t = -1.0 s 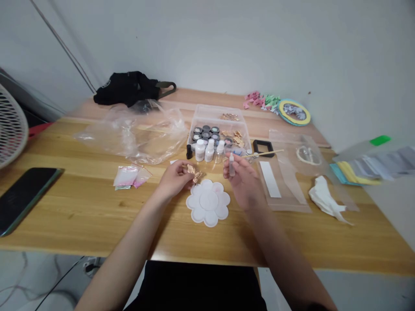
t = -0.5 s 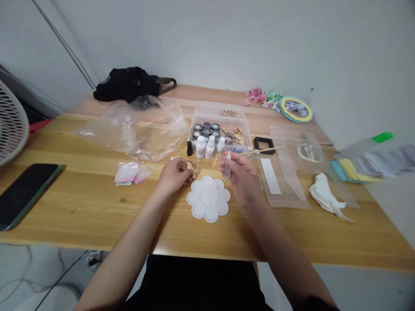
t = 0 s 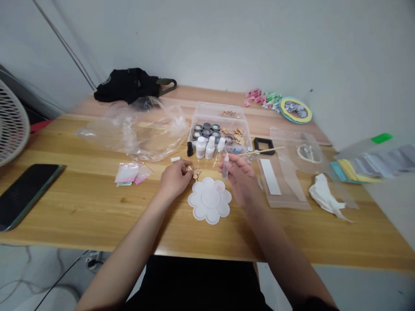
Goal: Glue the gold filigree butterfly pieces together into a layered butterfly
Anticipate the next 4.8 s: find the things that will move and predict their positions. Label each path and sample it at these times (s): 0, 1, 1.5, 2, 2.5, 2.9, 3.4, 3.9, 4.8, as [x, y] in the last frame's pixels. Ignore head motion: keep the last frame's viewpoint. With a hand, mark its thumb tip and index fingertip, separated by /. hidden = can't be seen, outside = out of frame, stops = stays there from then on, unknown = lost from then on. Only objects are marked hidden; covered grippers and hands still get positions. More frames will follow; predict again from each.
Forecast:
small clear glue bottle: [226, 167] [204, 167] [202, 168] [203, 170] [203, 171] [202, 171] [201, 171] [202, 174] [202, 177]
metal tweezers: hidden hidden [258, 171] [224, 174] [226, 173] [225, 172] [226, 173] [227, 175] [226, 180]
left hand: [190, 172]/[192, 167] [210, 175]/[210, 167] [205, 174]/[209, 170] [209, 170]/[209, 171] [209, 171]/[209, 172] [208, 172]/[209, 171] [211, 174]/[211, 170] [208, 173]/[210, 175] [200, 163]/[206, 176]
right hand: [224, 162]/[224, 156] [244, 173]/[244, 176] [256, 171]/[256, 172] [218, 176]/[210, 172] [224, 175]/[218, 171] [224, 175]/[219, 172] [227, 175]/[220, 173] [227, 177]/[218, 176] [225, 179]/[218, 182]

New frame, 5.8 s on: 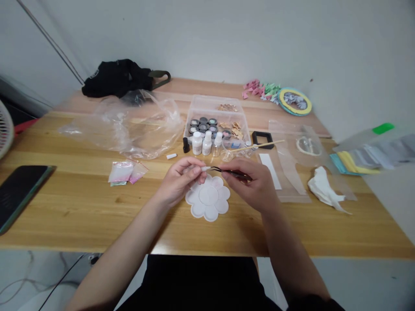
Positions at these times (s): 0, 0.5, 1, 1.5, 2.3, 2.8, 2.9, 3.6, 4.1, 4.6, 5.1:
left hand: [204, 170]/[202, 167] [207, 171]/[203, 162] [204, 168]/[207, 166] [195, 161]/[203, 168] [194, 159]/[201, 169] [195, 160]/[201, 170] [195, 160]/[201, 171] [201, 166]/[202, 170] [205, 167]/[203, 165] [208, 169]/[203, 164] [209, 171]/[208, 167]

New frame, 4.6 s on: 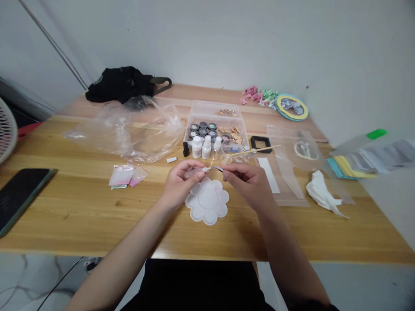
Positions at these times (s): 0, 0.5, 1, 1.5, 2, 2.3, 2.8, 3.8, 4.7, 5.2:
left hand: [207, 173]/[203, 168] [209, 175]/[208, 171] [207, 170]/[206, 169] [208, 174]/[204, 168] [207, 170]/[203, 167] [208, 172]/[202, 168] [207, 171]/[200, 167] [203, 167]/[200, 169] [203, 168]/[203, 174] [203, 167]/[199, 182]

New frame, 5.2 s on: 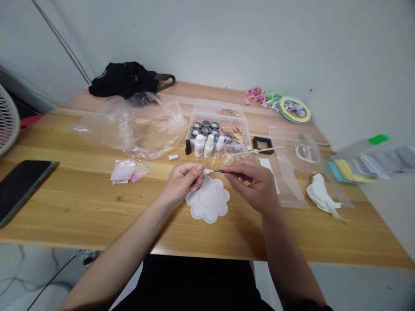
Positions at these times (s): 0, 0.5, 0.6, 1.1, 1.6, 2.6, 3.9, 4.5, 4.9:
small clear glue bottle: [204, 172] [203, 169] [204, 169] [204, 170] [202, 169] [201, 167] [204, 165] [208, 171] [215, 163]
metal tweezers: [231, 174] [233, 172] [230, 173] [230, 173] [232, 173] [236, 170] [253, 175] [256, 182] [256, 182]
left hand: [206, 165]/[201, 180] [205, 165]/[205, 168] [206, 166]/[206, 168] [207, 167]/[206, 168] [209, 171]/[203, 166] [208, 170]/[204, 162] [207, 165]/[205, 163] [211, 172]/[210, 168] [185, 160]/[187, 158]
right hand: [227, 174]/[219, 171] [229, 173]/[222, 167] [227, 174]/[220, 170] [226, 174]/[219, 170] [225, 173]/[216, 168] [231, 170]/[224, 164] [250, 172]/[246, 172] [208, 180]/[207, 178] [213, 170]/[211, 167]

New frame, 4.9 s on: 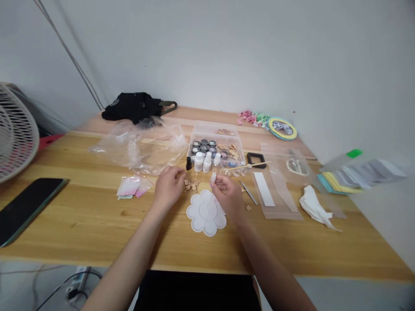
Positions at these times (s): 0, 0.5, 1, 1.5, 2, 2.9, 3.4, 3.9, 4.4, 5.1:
gold filigree butterfly: [191, 185] [192, 185] [198, 179] [210, 193] [212, 193] [202, 187] [169, 192] [157, 196] [161, 195] [156, 197]
small clear glue bottle: [213, 177] [214, 178] [218, 178] [223, 178] [237, 176] [241, 173] [197, 187] [170, 184] stops
left hand: [187, 175]/[188, 173] [195, 190]/[190, 183] [202, 181]/[197, 183] [212, 192]/[210, 195] [216, 198]/[213, 194] [203, 182]/[204, 180] [169, 190]/[168, 195] [152, 190]/[154, 190] [163, 194]/[163, 189] [195, 159]/[199, 151]
right hand: [211, 183]/[210, 180] [212, 184]/[210, 181] [219, 181]/[215, 180] [228, 180]/[226, 176] [241, 170]/[238, 173] [243, 171]/[239, 165] [197, 189]/[197, 186] [169, 189]/[166, 186] [169, 191]/[164, 186] [210, 162]/[207, 156]

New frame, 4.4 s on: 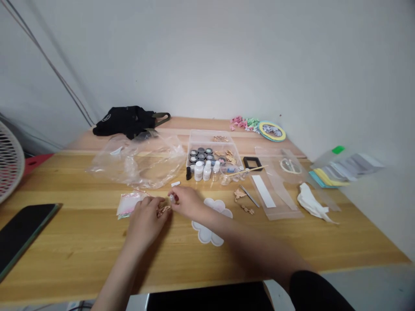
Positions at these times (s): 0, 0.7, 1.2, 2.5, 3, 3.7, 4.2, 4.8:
wide white-capped bottle: [198, 171] [198, 171] [199, 172] [199, 172] [199, 172] [199, 171] [191, 135] [183, 144]
small white bottle: [207, 171] [207, 171] [210, 167] [242, 143] stops
small white bottle: [216, 168] hidden hidden hidden [248, 141] [251, 140] stops
left hand: [166, 207]/[165, 203] [196, 169]/[198, 161] [199, 168]/[202, 167] [201, 168]/[203, 169] [200, 168]/[203, 169] [199, 168]/[202, 170] [192, 126]/[191, 127] [184, 138]/[185, 139]
right hand: [171, 204]/[166, 199] [210, 170]/[206, 165] [214, 162]/[212, 164] [243, 140]/[242, 140] [246, 137]/[245, 132] [252, 133]/[252, 128] [263, 126]/[261, 123] [269, 134]/[264, 134]

